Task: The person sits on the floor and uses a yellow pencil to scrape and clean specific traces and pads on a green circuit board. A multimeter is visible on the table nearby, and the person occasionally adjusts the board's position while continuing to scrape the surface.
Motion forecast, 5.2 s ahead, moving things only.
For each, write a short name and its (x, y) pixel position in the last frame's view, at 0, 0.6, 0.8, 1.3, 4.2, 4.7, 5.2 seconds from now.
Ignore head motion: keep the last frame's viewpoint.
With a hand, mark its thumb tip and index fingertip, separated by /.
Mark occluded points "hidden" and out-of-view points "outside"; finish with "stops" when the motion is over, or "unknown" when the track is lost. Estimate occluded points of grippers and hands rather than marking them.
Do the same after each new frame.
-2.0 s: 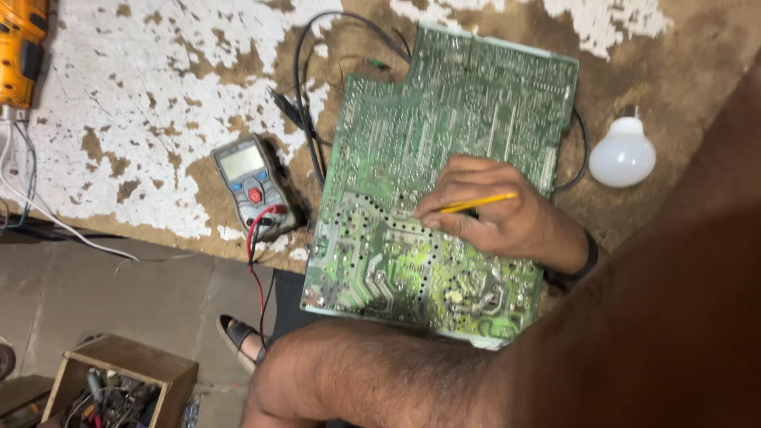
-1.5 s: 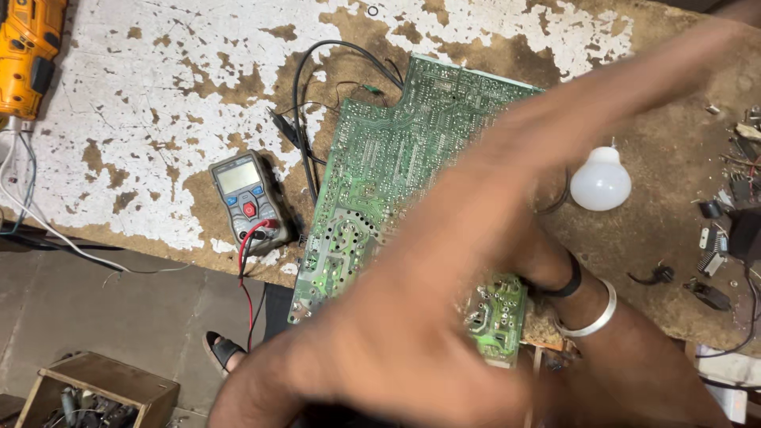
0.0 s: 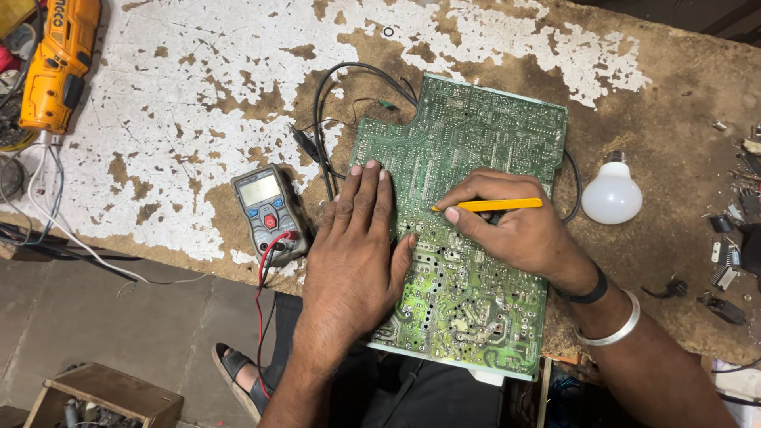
yellow tweezers: (493, 204) (490, 211) (490, 211) (492, 211) (442, 416) outside (577, 324)
left hand: (411, 235)/(379, 174) (412, 235)/(378, 173) (433, 247)/(379, 172) (439, 253)/(380, 171) unknown
right hand: (446, 218)/(442, 210) (445, 229)/(439, 219) (447, 227)/(440, 218) (448, 226)/(442, 218) (412, 418)/(409, 389) (365, 414)/(346, 410) (605, 377)/(563, 268)

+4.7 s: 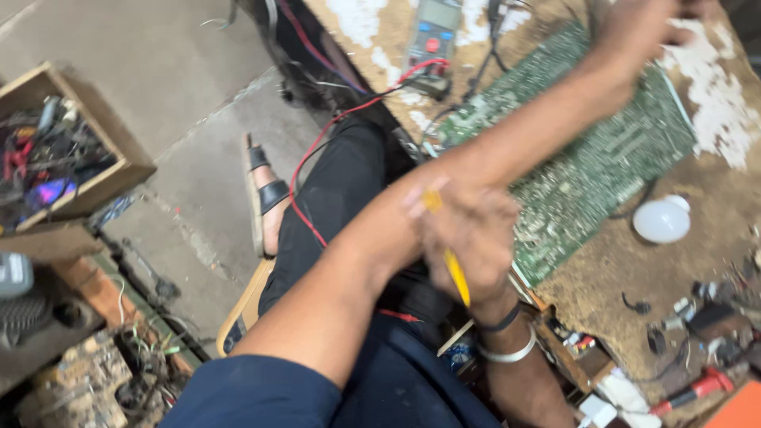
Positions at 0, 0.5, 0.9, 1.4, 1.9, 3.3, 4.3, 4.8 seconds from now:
yellow tweezers: (451, 259) (623, 256) (643, 272) (662, 225) (632, 173) (610, 163) (609, 159) (610, 154)
right hand: (426, 227)/(423, 212) (622, 292)/(638, 219) (624, 242)/(614, 227) (633, 195)/(629, 189) (587, 150)/(589, 144) (573, 155)/(586, 143) (573, 151)/(587, 137) (573, 146)/(586, 131)

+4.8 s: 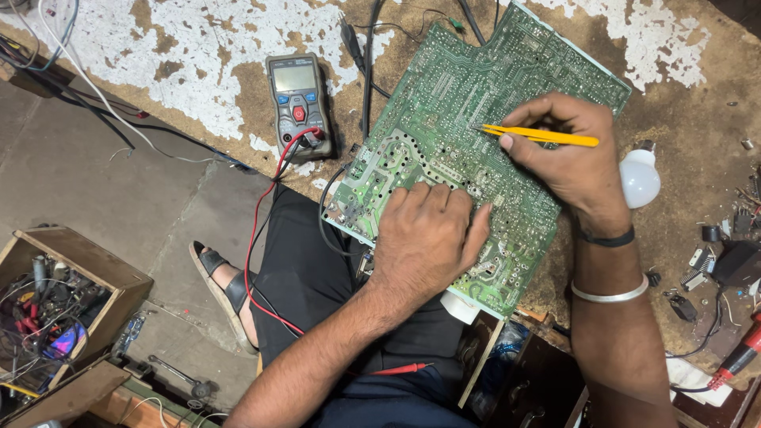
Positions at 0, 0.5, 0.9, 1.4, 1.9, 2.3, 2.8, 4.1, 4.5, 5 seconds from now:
yellow tweezers: (542, 136) (534, 109) (533, 106) (530, 107) (540, 112) (539, 120) (543, 103) (519, 108) (536, 100) (535, 103)
left hand: (487, 211)/(456, 218) (495, 213)/(461, 213) (498, 218)/(466, 214) (497, 217)/(466, 213) (497, 220)/(478, 177) (497, 223)/(477, 185) (495, 221)/(476, 181) (497, 226)/(477, 183) (499, 223)/(477, 185) (497, 220)/(474, 182)
right hand: (500, 142)/(508, 120) (490, 133)/(489, 107) (493, 129)/(491, 111) (481, 125)/(479, 109) (488, 124)/(502, 110) (487, 128)/(508, 116) (489, 122)/(507, 104) (476, 118)/(479, 107) (488, 119)/(491, 104) (481, 116)/(489, 109)

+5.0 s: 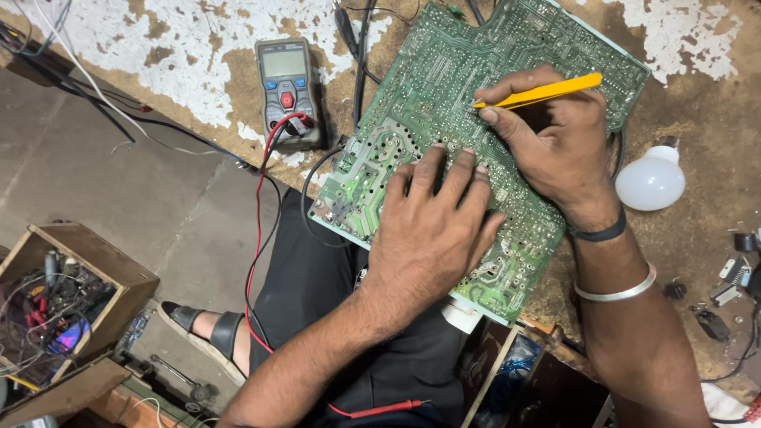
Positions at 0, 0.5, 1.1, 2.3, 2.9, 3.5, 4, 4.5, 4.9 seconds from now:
yellow tweezers: (541, 92) (594, 67) (568, 95) (501, 134) (505, 123) (506, 120) (535, 112) (520, 112) (533, 128)
left hand: (499, 219)/(474, 178) (499, 219)/(475, 175) (474, 266)/(453, 212) (437, 256)/(432, 210) outside outside (479, 353)/(501, 327) (470, 257)/(465, 199) (471, 254)/(469, 201)
right hand: (483, 106)/(491, 99) (524, 85)/(536, 74) (502, 119)/(514, 108) (455, 153)/(448, 139) (460, 143)/(454, 132) (462, 140)/(454, 126) (485, 129)/(484, 112) (478, 132)/(484, 121) (484, 140)/(487, 131)

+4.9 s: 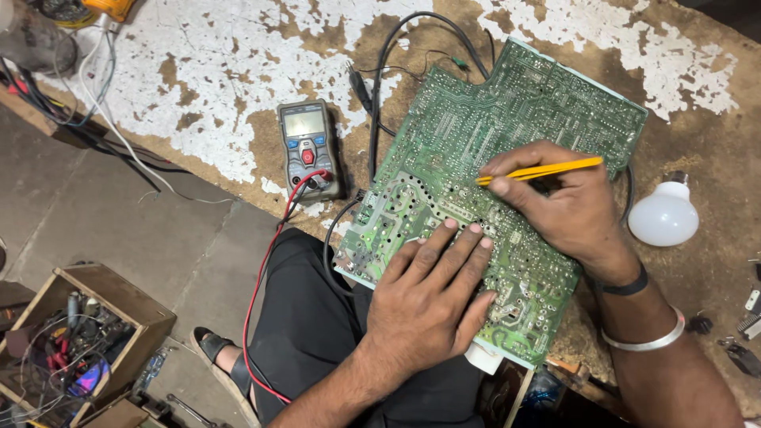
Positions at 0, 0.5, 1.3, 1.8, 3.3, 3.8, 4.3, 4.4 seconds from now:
yellow tweezers: (542, 170) (559, 172) (559, 164) (558, 182) (542, 186) stops
left hand: (490, 294)/(485, 242) (484, 291)/(481, 244) (489, 291)/(483, 242) (507, 297)/(492, 248) stops
right hand: (496, 183)/(498, 173) (507, 180)/(501, 173) (514, 178)/(504, 184) (509, 192)/(499, 198) (498, 198)/(490, 201) stops

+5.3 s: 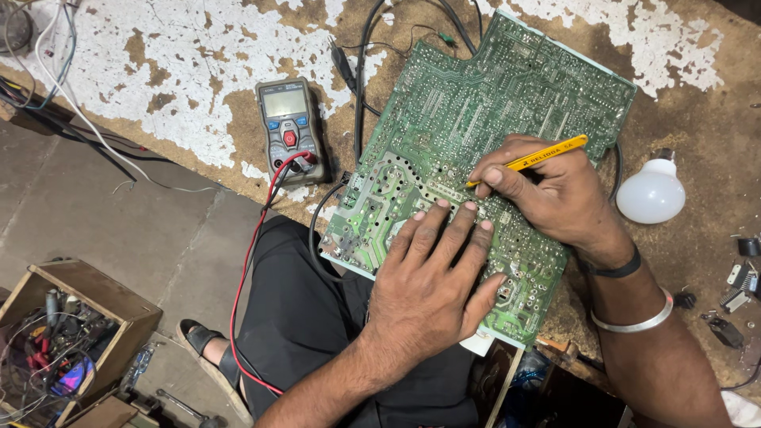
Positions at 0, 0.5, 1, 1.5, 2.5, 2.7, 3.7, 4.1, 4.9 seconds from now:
yellow tweezers: (534, 157) (535, 159) (535, 160) (533, 161) (527, 161) (529, 164) (539, 173) (535, 175) (517, 197)
right hand: (486, 176)/(477, 177) (487, 177)/(478, 180) (486, 177)/(477, 179) (485, 177)/(476, 180) (481, 184)/(477, 171) (481, 187)/(480, 175) (490, 186)/(486, 186) (488, 192)/(486, 192) (474, 206)/(473, 195)

